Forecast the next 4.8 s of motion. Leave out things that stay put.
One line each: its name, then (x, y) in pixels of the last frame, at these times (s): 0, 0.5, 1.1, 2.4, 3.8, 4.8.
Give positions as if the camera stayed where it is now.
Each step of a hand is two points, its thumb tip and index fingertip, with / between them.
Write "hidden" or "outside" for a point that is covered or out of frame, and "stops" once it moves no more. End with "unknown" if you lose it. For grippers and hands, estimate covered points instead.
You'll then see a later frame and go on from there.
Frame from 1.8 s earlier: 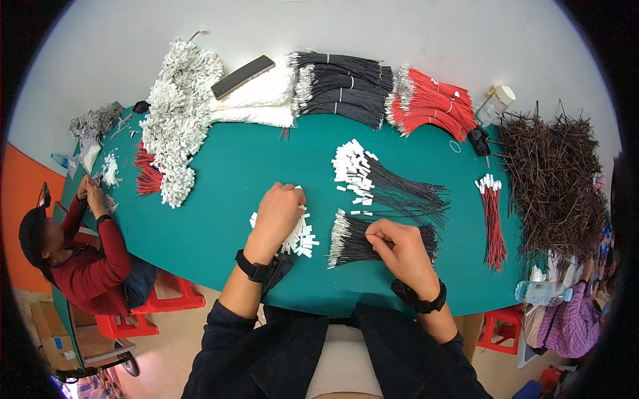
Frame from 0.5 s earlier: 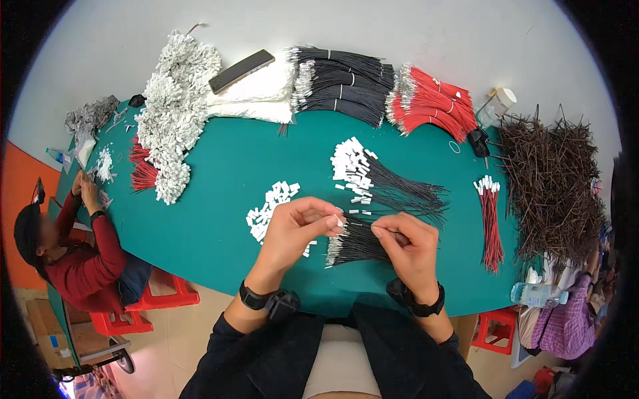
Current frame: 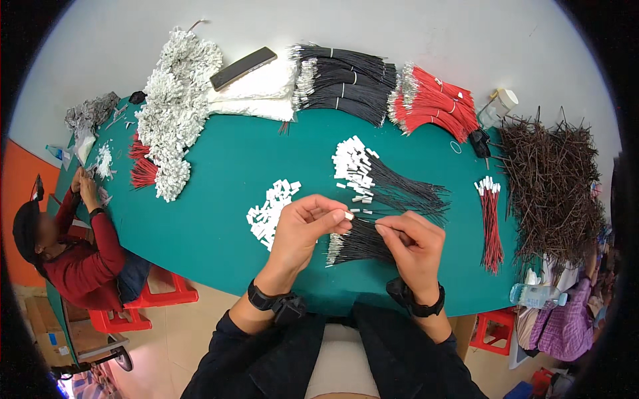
small white connector housing: (348, 215) (349, 218) (358, 227) (357, 228) hidden hidden
left hand: (339, 211)/(343, 208) (340, 213)/(341, 211) (350, 224)/(348, 222) (351, 222)/(348, 222) (321, 212)/(320, 211) (342, 219)/(346, 212)
right hand: (380, 227)/(382, 220) (377, 229)/(380, 221) (371, 232)/(373, 225) (373, 234)/(373, 227) (368, 233)/(369, 230) (377, 230)/(379, 221)

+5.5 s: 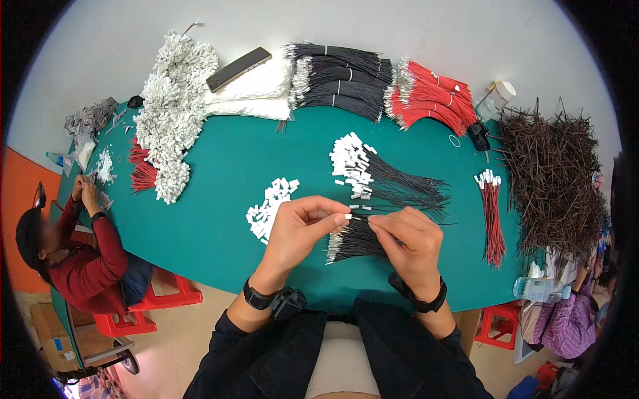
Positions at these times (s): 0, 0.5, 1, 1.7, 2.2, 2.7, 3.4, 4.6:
small white connector housing: (347, 216) (354, 223) (356, 204) hidden hidden hidden hidden hidden
small white connector housing: hidden hidden hidden hidden (339, 211) (342, 209) (347, 214) (354, 224)
left hand: (342, 217)/(345, 209) (349, 223)/(351, 217) (337, 207)/(339, 199) (305, 211)/(305, 206) (336, 210)/(339, 197) (334, 208)/(338, 200) (340, 214)/(343, 206) (349, 225)/(349, 219)
right hand: (374, 227)/(375, 219) (371, 229)/(370, 222) (375, 209)/(376, 204) (365, 231)/(370, 228) (376, 228)/(379, 224) (382, 227)/(383, 222) (382, 224)/(385, 221) (373, 225)/(375, 222)

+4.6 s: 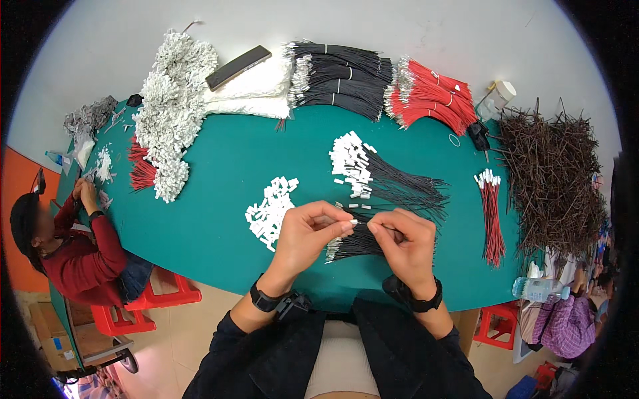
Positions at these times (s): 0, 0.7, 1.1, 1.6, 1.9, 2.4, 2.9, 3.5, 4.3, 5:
small white connector housing: (353, 222) (355, 224) (354, 224) (354, 224) (356, 224) (358, 225) (359, 224) (357, 191) hidden hidden
black wire with metal terminal: (390, 229) (392, 230) (391, 234) (391, 233) (393, 232) (396, 230) (395, 233) (400, 196) hidden hidden
left hand: (348, 224)/(349, 218) (349, 225)/(349, 219) (349, 226)/(349, 220) (349, 225)/(349, 220) (351, 225)/(350, 221) (351, 225)/(351, 220) (353, 224)/(353, 219) (347, 196)/(349, 185) (314, 235)/(314, 232) (340, 205)/(343, 193)
right hand: (373, 224)/(375, 221) (371, 225)/(373, 223) (372, 227)/(373, 224) (371, 227)/(371, 224) (373, 225)/(373, 222) (371, 227)/(374, 225) (372, 227)/(374, 225) (382, 197)/(385, 192) (365, 231)/(367, 227) (377, 225)/(380, 216)

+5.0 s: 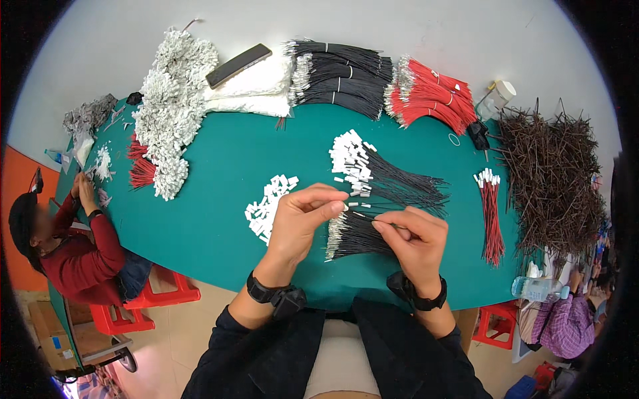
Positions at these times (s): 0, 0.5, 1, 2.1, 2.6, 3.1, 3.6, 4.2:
small white connector housing: (344, 207) (348, 208) (350, 211) (360, 221) (354, 199) hidden hidden hidden
black wire with metal terminal: (389, 224) (391, 223) (391, 226) (396, 230) (396, 208) hidden hidden hidden
left hand: (340, 203)/(343, 191) (341, 206)/(344, 197) (342, 209)/(345, 201) (353, 219)/(355, 214) (346, 204)/(348, 191) (304, 226)/(307, 219) (314, 219)/(315, 212) (339, 207)/(343, 200)
right hand: (377, 224)/(380, 215) (378, 221)/(382, 216) (375, 222)/(379, 217) (369, 222)/(372, 217) (377, 208)/(379, 201) (362, 234)/(367, 230) (367, 229)/(371, 225) (376, 224)/(379, 217)

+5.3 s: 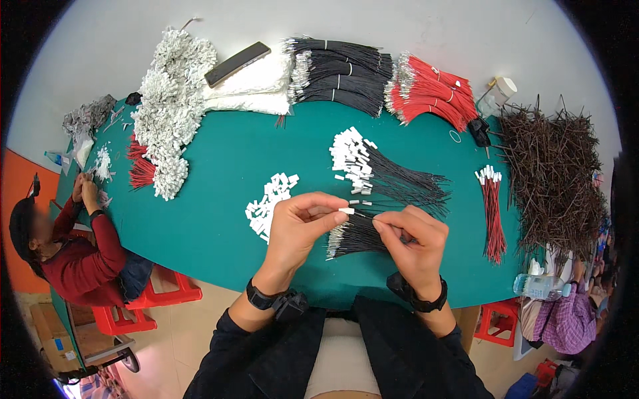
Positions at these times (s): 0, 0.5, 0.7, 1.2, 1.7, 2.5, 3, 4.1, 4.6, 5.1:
small white connector housing: (346, 210) (351, 217) (354, 220) (354, 223) hidden hidden hidden hidden hidden hidden
small white connector housing: hidden hidden hidden hidden hidden (329, 211) (349, 203) (352, 211) (357, 218) (356, 224)
black wire with metal terminal: hidden hidden hidden hidden hidden hidden (396, 220) (392, 223) (394, 226) (393, 233)
left hand: (342, 217)/(342, 201) (346, 223)/(348, 212) (348, 225)/(348, 214) (348, 227)/(350, 218) (303, 212)/(304, 203) (330, 204)/(332, 198) (341, 203)/(345, 194) (345, 211)/(348, 203) (348, 216)/(351, 211) (348, 223)/(351, 217)
right hand: (378, 222)/(381, 218) (375, 225)/(377, 218) (375, 225)/(376, 218) (371, 227)/(373, 222) (373, 220)/(376, 212) (373, 222)/(374, 221) (379, 215)/(382, 210) (372, 220)/(376, 213) (370, 223)/(373, 218) (367, 229)/(369, 225)

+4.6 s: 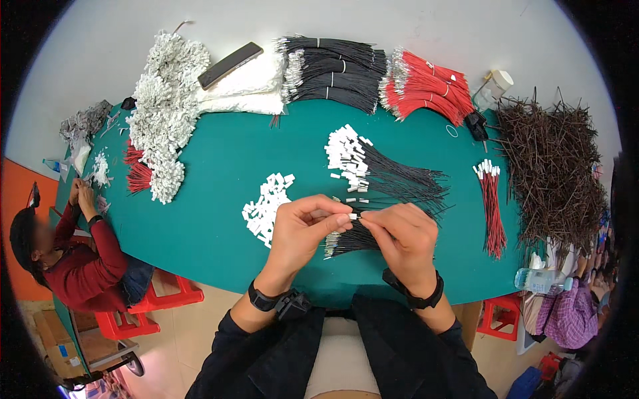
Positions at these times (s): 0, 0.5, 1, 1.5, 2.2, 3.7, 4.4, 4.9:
black wire with metal terminal: (390, 223) (390, 231) (392, 229) (392, 225) (393, 225) (411, 221) (405, 226) (403, 227)

